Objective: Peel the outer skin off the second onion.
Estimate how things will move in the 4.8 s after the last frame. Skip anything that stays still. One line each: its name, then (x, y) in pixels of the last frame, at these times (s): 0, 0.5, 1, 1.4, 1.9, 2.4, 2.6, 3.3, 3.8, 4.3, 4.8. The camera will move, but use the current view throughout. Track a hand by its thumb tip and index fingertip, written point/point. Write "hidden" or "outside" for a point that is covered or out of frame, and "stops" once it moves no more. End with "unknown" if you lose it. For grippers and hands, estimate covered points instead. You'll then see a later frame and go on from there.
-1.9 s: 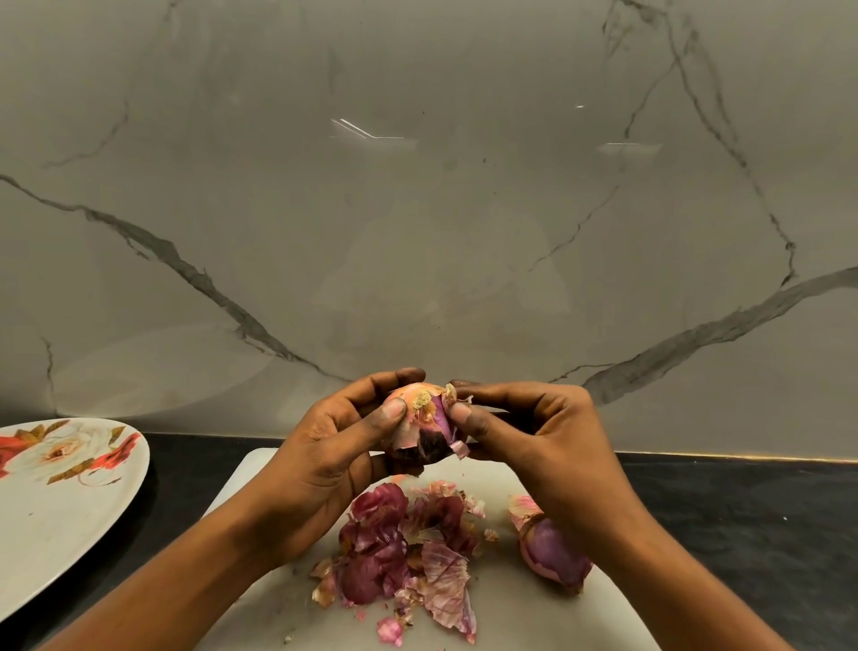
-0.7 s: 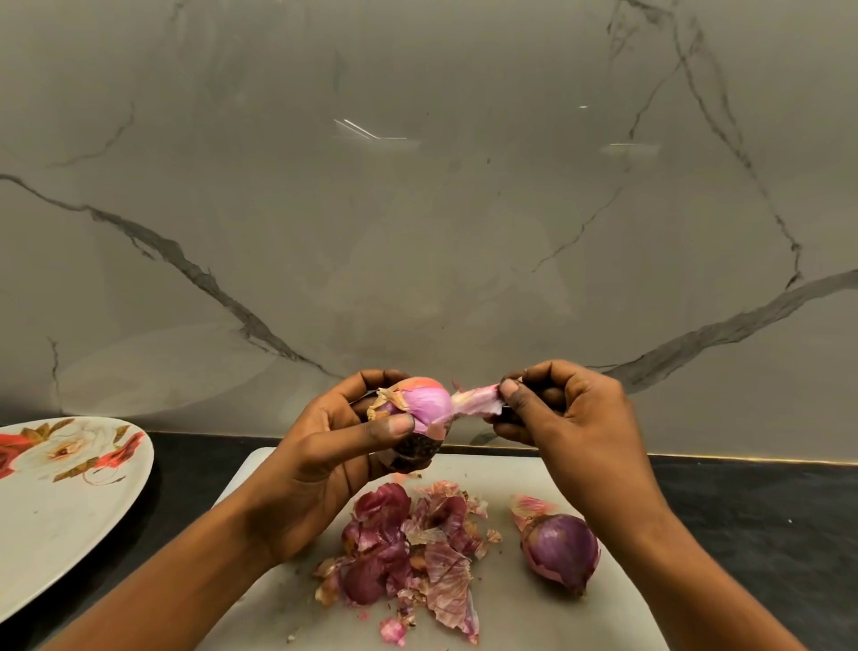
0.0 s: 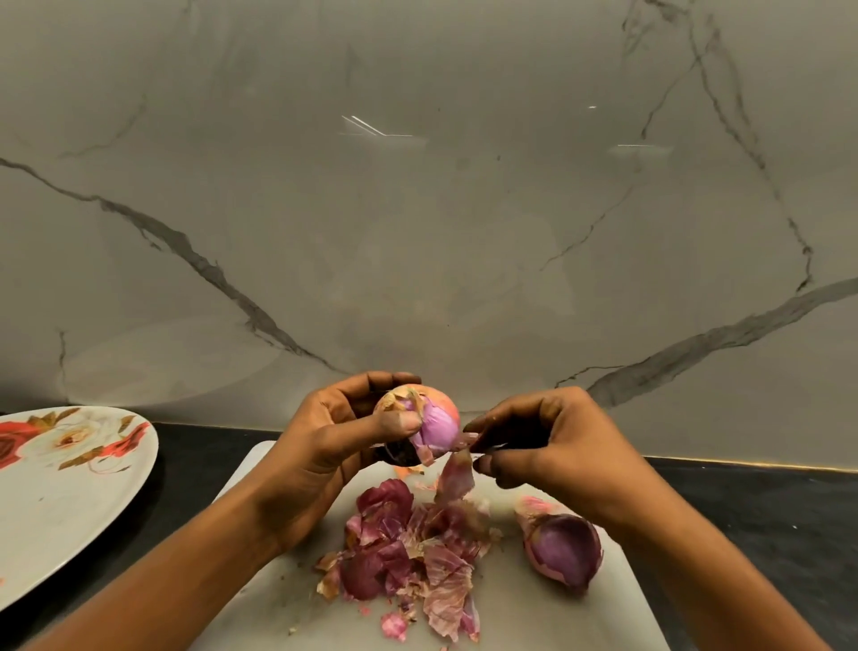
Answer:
large red onion bulb: (417, 423) (418, 447) (420, 452) (421, 449) (424, 463) (428, 458) (431, 453) (418, 425) (426, 441) (429, 434) (419, 433)
left hand: (412, 427)/(415, 385) (427, 462)/(431, 406) (416, 448)/(433, 404) (427, 463)/(423, 408) (429, 486)/(436, 421) (435, 471)/(441, 408) (435, 470)/(442, 400) (421, 449)/(414, 380) (435, 463)/(426, 395) (409, 442)/(425, 378) (424, 464)/(427, 386)
right hand: (487, 462)/(470, 438) (453, 442)/(442, 426) (497, 391)/(486, 386) (478, 413)/(474, 420) (448, 465)/(432, 432) (459, 430)/(446, 422) (484, 402)/(467, 393) (488, 407)/(481, 382) (468, 442)/(454, 410) (497, 428)/(479, 418) (483, 416)/(463, 411)

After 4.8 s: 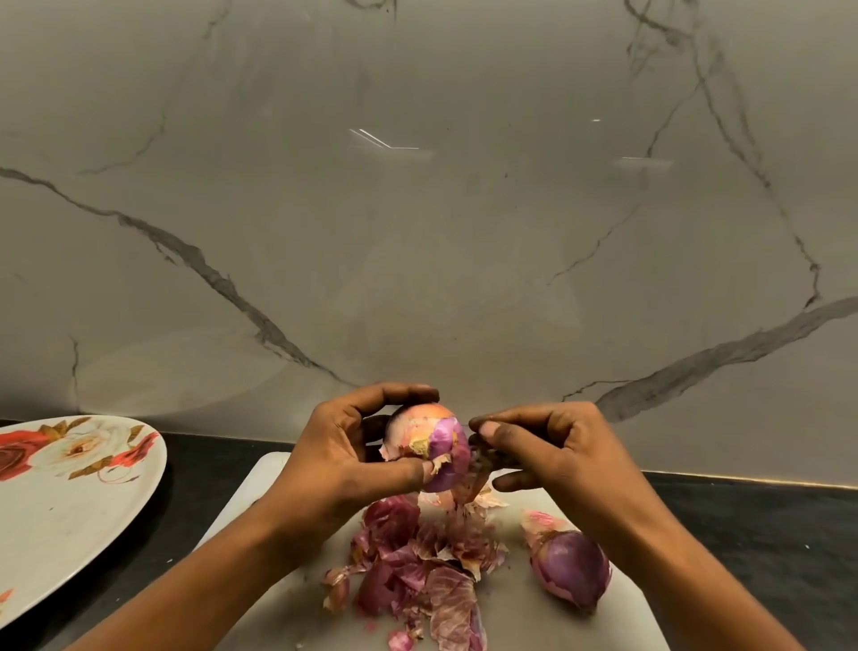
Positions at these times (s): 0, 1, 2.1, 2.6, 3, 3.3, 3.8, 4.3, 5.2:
large red onion bulb: (426, 447) (422, 443) (428, 438) (425, 437) (425, 435) (420, 423) (422, 426) (435, 453) (410, 424)
left hand: (432, 478)/(435, 400) (437, 477)/(436, 404) (429, 465)/(430, 389) (444, 477)/(431, 395) (431, 464)/(424, 388) (393, 435)/(416, 373) (401, 429)/(420, 369) (449, 428)/(452, 412) (442, 471)/(426, 386)
right hand: (491, 430)/(471, 425) (463, 455)/(457, 433) (497, 427)/(490, 405) (467, 449)/(462, 424) (490, 414)/(482, 414) (494, 420)/(493, 426) (474, 431)/(463, 383) (476, 444)/(475, 418) (455, 457)/(450, 425)

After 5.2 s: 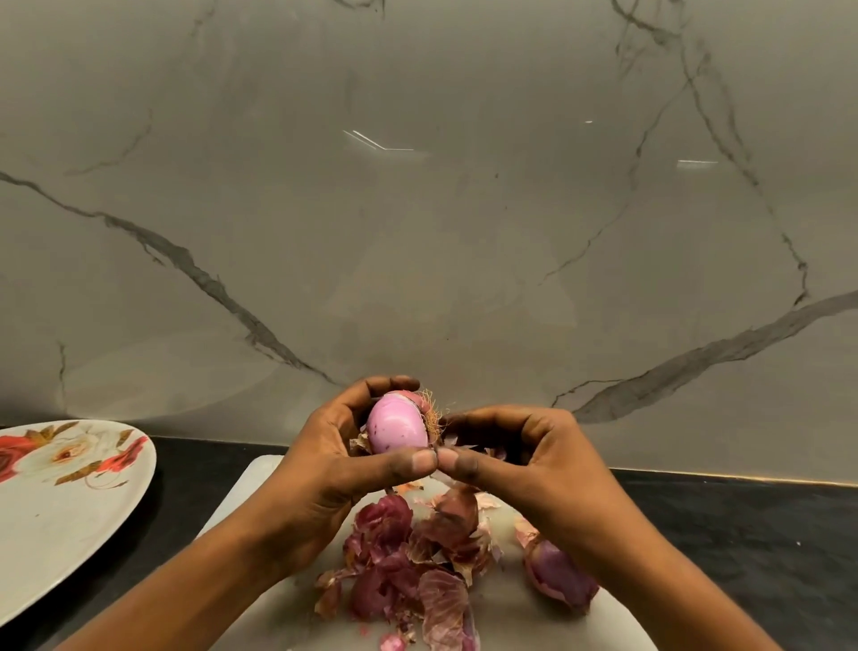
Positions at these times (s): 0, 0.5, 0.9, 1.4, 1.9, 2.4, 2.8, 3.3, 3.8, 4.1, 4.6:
large red onion bulb: (401, 425) (405, 426) (411, 433) (409, 433) (414, 431) (395, 414) (414, 434) (401, 419) (401, 431) (411, 444) (428, 437)
left hand: (432, 472)/(417, 387) (416, 450)/(422, 386) (440, 473)/(427, 393) (440, 480)/(428, 394) (435, 469)/(435, 391) (409, 433)/(407, 370) (439, 496)/(432, 390) (409, 466)/(420, 378) (449, 476)/(418, 392) (457, 498)/(428, 401) (432, 460)/(429, 395)
right hand: (446, 459)/(442, 426) (494, 428)/(485, 408) (461, 435)/(456, 363) (452, 453)/(445, 433) (461, 438)/(454, 455) (463, 452)/(464, 456) (439, 438)/(457, 470) (472, 415)/(474, 460) (453, 481)/(446, 458) (424, 459)/(430, 426) (453, 441)/(443, 414)

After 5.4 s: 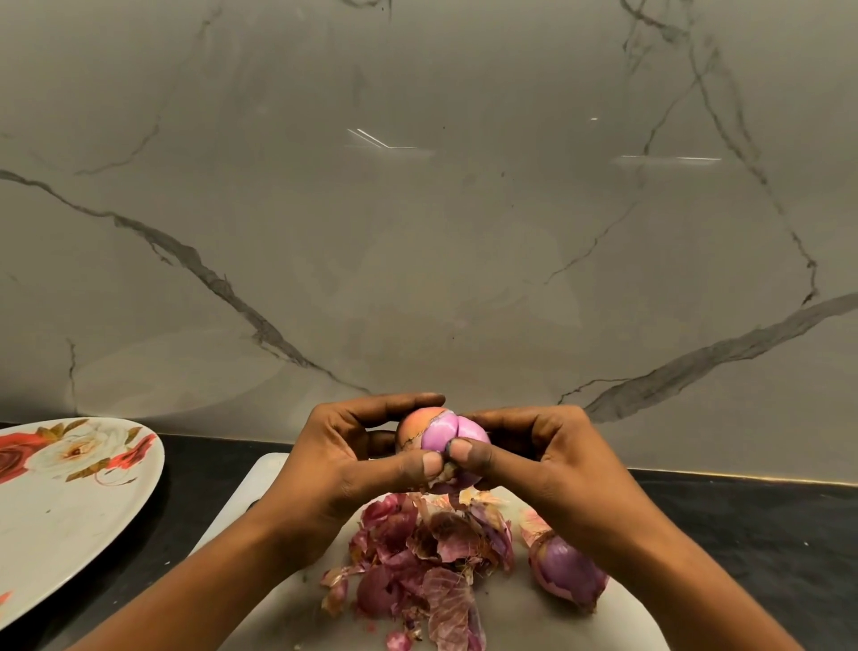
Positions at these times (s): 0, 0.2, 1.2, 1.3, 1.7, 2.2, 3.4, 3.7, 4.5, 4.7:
large red onion bulb: (429, 439) (428, 441) (425, 439) (424, 434) (415, 421) (396, 461) (394, 460) (409, 490) (398, 523) (398, 523)
small red onion bulb: (469, 443) (472, 447) (474, 447) (476, 443) (485, 429) (477, 438) (472, 433) (486, 414) (490, 406) (478, 423)
left hand: (440, 470)/(440, 400) (436, 473)/(440, 400) (428, 451)/(430, 388) (409, 431)/(426, 383) (398, 420)/(418, 376) (438, 463)/(435, 441) (445, 463)/(442, 401) (461, 495)/(460, 432) (424, 444)/(440, 406) (447, 459)/(451, 393)
right hand: (460, 452)/(446, 422) (459, 451)/(446, 426) (486, 430)/(451, 439) (497, 428)/(456, 440) (498, 418)/(474, 412) (488, 424)/(465, 410) (493, 408)/(467, 417) (507, 389)/(476, 402) (513, 380)/(467, 414) (496, 386)/(452, 437)

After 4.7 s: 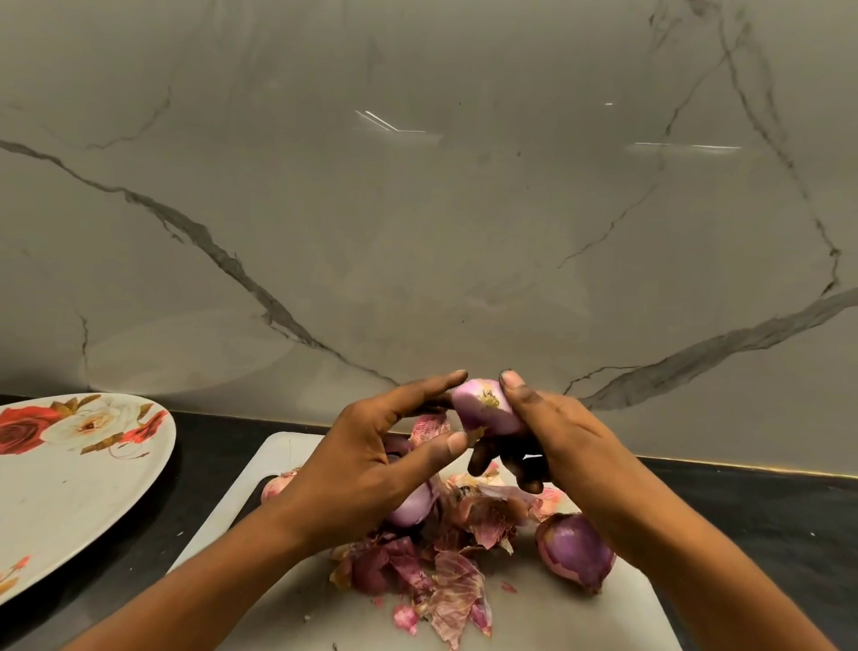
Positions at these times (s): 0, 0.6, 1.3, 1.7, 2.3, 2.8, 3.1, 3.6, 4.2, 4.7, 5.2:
small red onion bulb: (488, 405) (447, 426) (454, 444) (452, 441) (453, 448) (452, 441) (456, 445) (446, 428) (460, 441) (446, 425) (442, 415)
left hand: (456, 440)/(460, 375) (447, 439)/(447, 395) (453, 452)/(457, 411) (447, 450)/(454, 407) (452, 453)/(461, 412) (449, 444)/(457, 408) (453, 450)/(460, 409) (446, 438)/(445, 397) (450, 450)/(452, 406) (445, 436)/(453, 395) (442, 440)/(441, 397)
right hand: (507, 369)/(461, 418) (470, 429)/(461, 397) (469, 433)/(469, 440) (466, 444)/(458, 421) (466, 448)/(462, 440) (461, 454)/(449, 409) (475, 429)/(466, 414) (479, 431)/(471, 399) (486, 416)/(476, 401) (463, 447)/(454, 402) (500, 402)/(494, 382)

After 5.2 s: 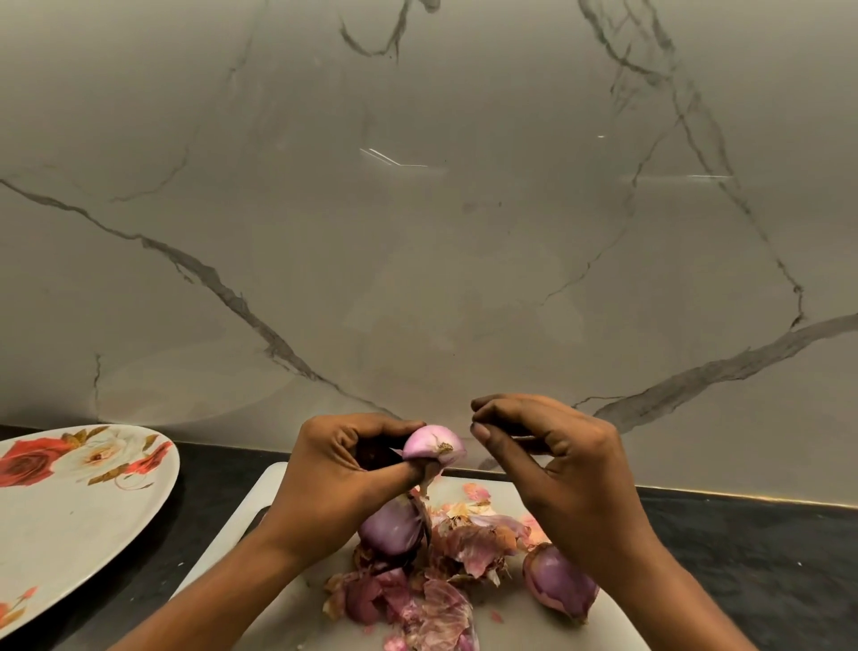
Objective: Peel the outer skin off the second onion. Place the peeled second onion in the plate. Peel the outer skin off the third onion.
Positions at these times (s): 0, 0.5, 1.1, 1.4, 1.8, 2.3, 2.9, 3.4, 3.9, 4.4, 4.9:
large red onion bulb: (391, 525) (391, 525) (391, 525) (391, 525) (391, 525) (391, 525) (384, 527) (389, 526) (405, 491) (395, 467) (392, 452)
small red onion bulb: (433, 446) (416, 424) (83, 499) (90, 521) (82, 513) (63, 516) stops
left hand: (430, 470)/(430, 429) (411, 450)/(402, 399) (68, 518)/(68, 473) (75, 531)/(73, 499) (86, 513)/(88, 476) (310, 511)/(314, 475) (396, 498)/(399, 483) (389, 520)/(398, 486) (410, 497)/(424, 459) (384, 491)/(413, 427) (379, 455)/(414, 406)
right hand: (485, 433)/(480, 414) (468, 459)/(457, 434) (459, 495)/(441, 471) (456, 505)/(438, 476) (452, 506)/(435, 475) (446, 500)/(428, 476) (401, 527)/(415, 476) (414, 501)/(406, 490) (429, 457)/(425, 456) (449, 440)/(446, 439) (461, 472)/(447, 474)

